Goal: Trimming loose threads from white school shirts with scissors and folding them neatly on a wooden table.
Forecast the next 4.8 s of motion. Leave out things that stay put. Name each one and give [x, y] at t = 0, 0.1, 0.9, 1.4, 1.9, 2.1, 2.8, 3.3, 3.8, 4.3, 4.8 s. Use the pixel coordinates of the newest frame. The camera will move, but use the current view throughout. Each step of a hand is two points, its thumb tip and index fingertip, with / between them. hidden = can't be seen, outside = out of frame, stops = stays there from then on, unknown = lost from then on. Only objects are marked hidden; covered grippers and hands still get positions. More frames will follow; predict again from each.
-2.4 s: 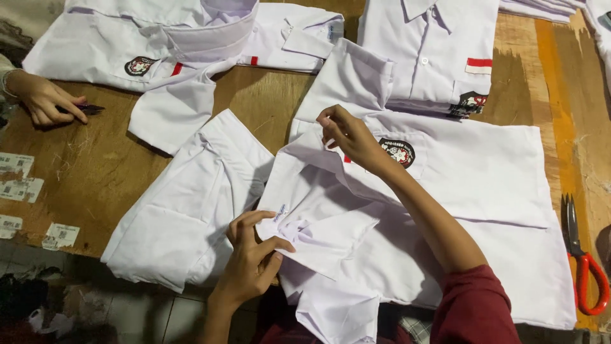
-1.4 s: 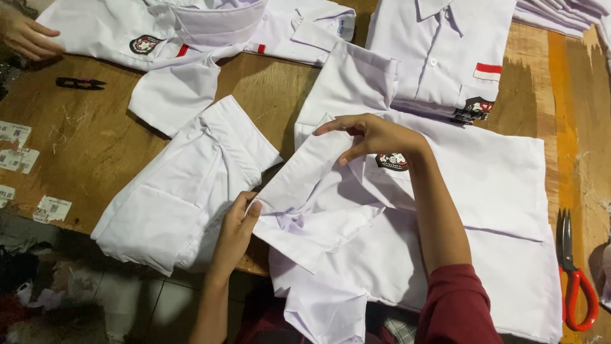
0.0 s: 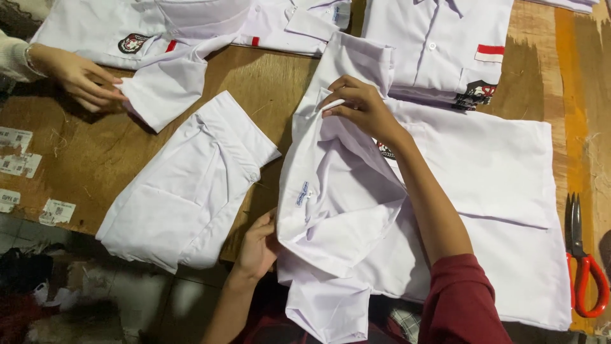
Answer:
left hand: [278, 222]/[293, 204] [276, 207]/[293, 195] [285, 202]/[279, 202] [290, 243]/[286, 232] [287, 220]/[297, 211] [316, 228]/[313, 217] [347, 195]/[335, 170] [324, 176]/[329, 181] [317, 195]/[324, 203] [322, 198]/[316, 221] [321, 199]/[313, 222]
right hand: [323, 114]/[321, 109] [320, 116]/[318, 110] [291, 178]/[297, 166] [290, 169]/[292, 158] [340, 153]/[344, 131] [345, 141]/[346, 136] [347, 164]/[346, 151] [345, 173]/[350, 166] [342, 185]/[347, 189] [346, 188]/[343, 188] [340, 191]/[342, 186]

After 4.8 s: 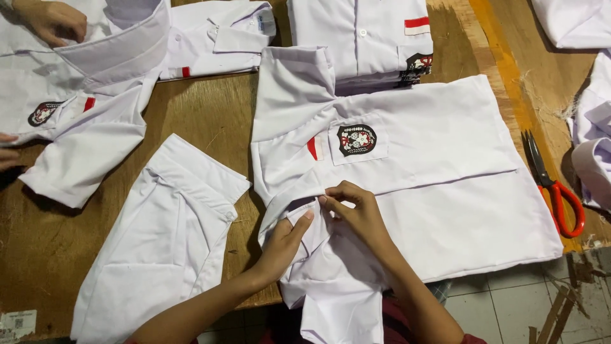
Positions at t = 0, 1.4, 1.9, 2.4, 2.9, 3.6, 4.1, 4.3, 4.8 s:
white short-sleeved school shirt with pocket badge: [384, 192] [392, 192] [391, 192] [390, 193] [391, 192] [393, 190] [395, 189] [399, 189] [400, 187]
left hand: [305, 215]/[304, 241] [307, 189]/[317, 163] [295, 176]/[305, 186] [291, 185]/[308, 190] [297, 182]/[326, 159] [322, 168]/[317, 162] [321, 160]/[322, 160] [323, 160]/[327, 157] [331, 149]/[323, 149]
right hand: [321, 201]/[321, 195] [325, 184]/[331, 174] [318, 180]/[318, 175] [324, 179]/[316, 177] [323, 183]/[317, 177] [329, 169]/[333, 166] [341, 165]/[329, 182] [331, 175]/[324, 165] [353, 156]/[337, 156]

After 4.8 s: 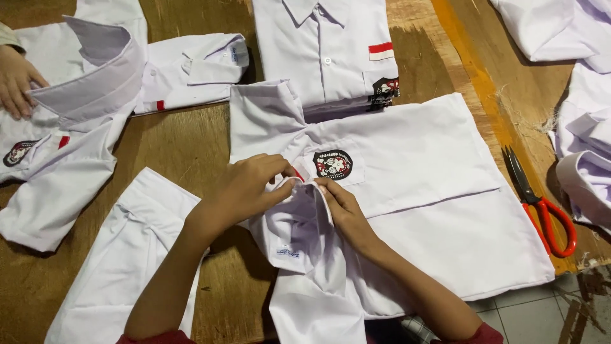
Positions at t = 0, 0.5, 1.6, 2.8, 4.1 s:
left hand: [294, 179]/[288, 179] [292, 191]/[287, 191] [298, 194]/[298, 197] [298, 201]/[298, 203] [304, 205]/[297, 205]
right hand: [321, 184]/[305, 185] [313, 190]/[309, 197] [309, 203]/[309, 204] [308, 212]/[310, 212] [308, 206]/[313, 207]

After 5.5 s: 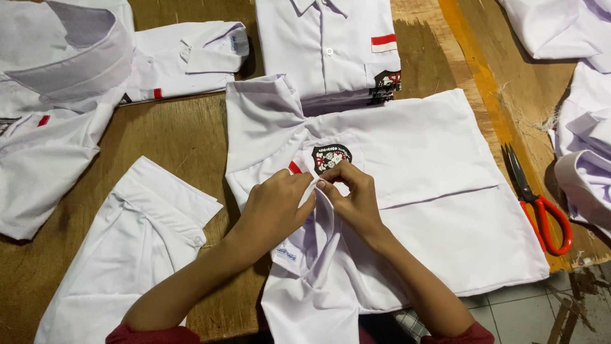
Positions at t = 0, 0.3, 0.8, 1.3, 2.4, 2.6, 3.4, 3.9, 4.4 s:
left hand: [315, 192]/[308, 185] [312, 192]/[306, 186] [309, 191]/[302, 185] [305, 189]/[304, 188] [303, 191]/[301, 182] [304, 193]/[302, 180] [308, 190]/[296, 193] [300, 185]/[298, 184] [277, 195]/[271, 186]
right hand: [318, 182]/[320, 179] [317, 182]/[318, 180] [318, 188]/[314, 183] [316, 182]/[314, 180] [314, 184]/[314, 185] [312, 184]/[312, 182] [309, 206]/[305, 205] [301, 209]/[301, 212] [294, 216]/[292, 217]

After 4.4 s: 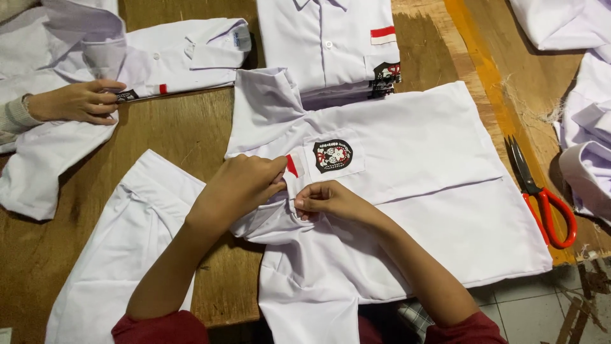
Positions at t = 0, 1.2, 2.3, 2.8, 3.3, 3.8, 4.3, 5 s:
white short-sleeved school shirt with pocket badge: [370, 204] [367, 202] [356, 202] stops
left hand: [278, 186]/[272, 176] [291, 186]/[284, 185] [288, 192]/[278, 193] [290, 191]/[282, 196] [280, 185]/[272, 191] [286, 186]/[279, 185] [287, 186]/[281, 185] [286, 190]/[281, 190]
right hand: [295, 207]/[293, 208] [297, 189]/[298, 189] [294, 195]/[295, 196] [295, 193]/[296, 193] [291, 192]/[291, 188] [292, 196]/[294, 188] [290, 195]/[295, 186] [286, 192]/[280, 189]

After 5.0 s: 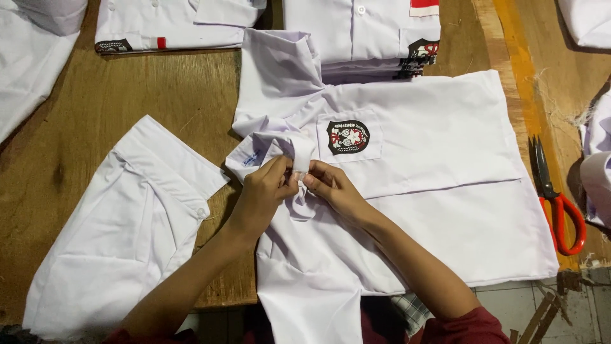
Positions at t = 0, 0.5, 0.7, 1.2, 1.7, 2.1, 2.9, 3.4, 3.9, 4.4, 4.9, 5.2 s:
left hand: [298, 173]/[293, 173] [296, 166]/[287, 163] [280, 155]/[272, 145] [294, 163]/[283, 166] [294, 164]/[284, 170] [281, 151]/[286, 165] [302, 169]/[295, 183] [265, 150]/[291, 161] [293, 178]/[278, 174] [288, 204]/[269, 200] [281, 208]/[269, 202] [238, 185]/[235, 152]
right hand: [299, 175]/[290, 171] [305, 170]/[308, 165] [308, 171]/[312, 158] [315, 178]/[317, 178] [314, 183]/[319, 182] [319, 180]/[322, 179] [322, 173]/[318, 171] [327, 172]/[310, 175] [320, 175]/[307, 162] [291, 204]/[297, 184] [291, 193]/[296, 183] [293, 196]/[299, 179]

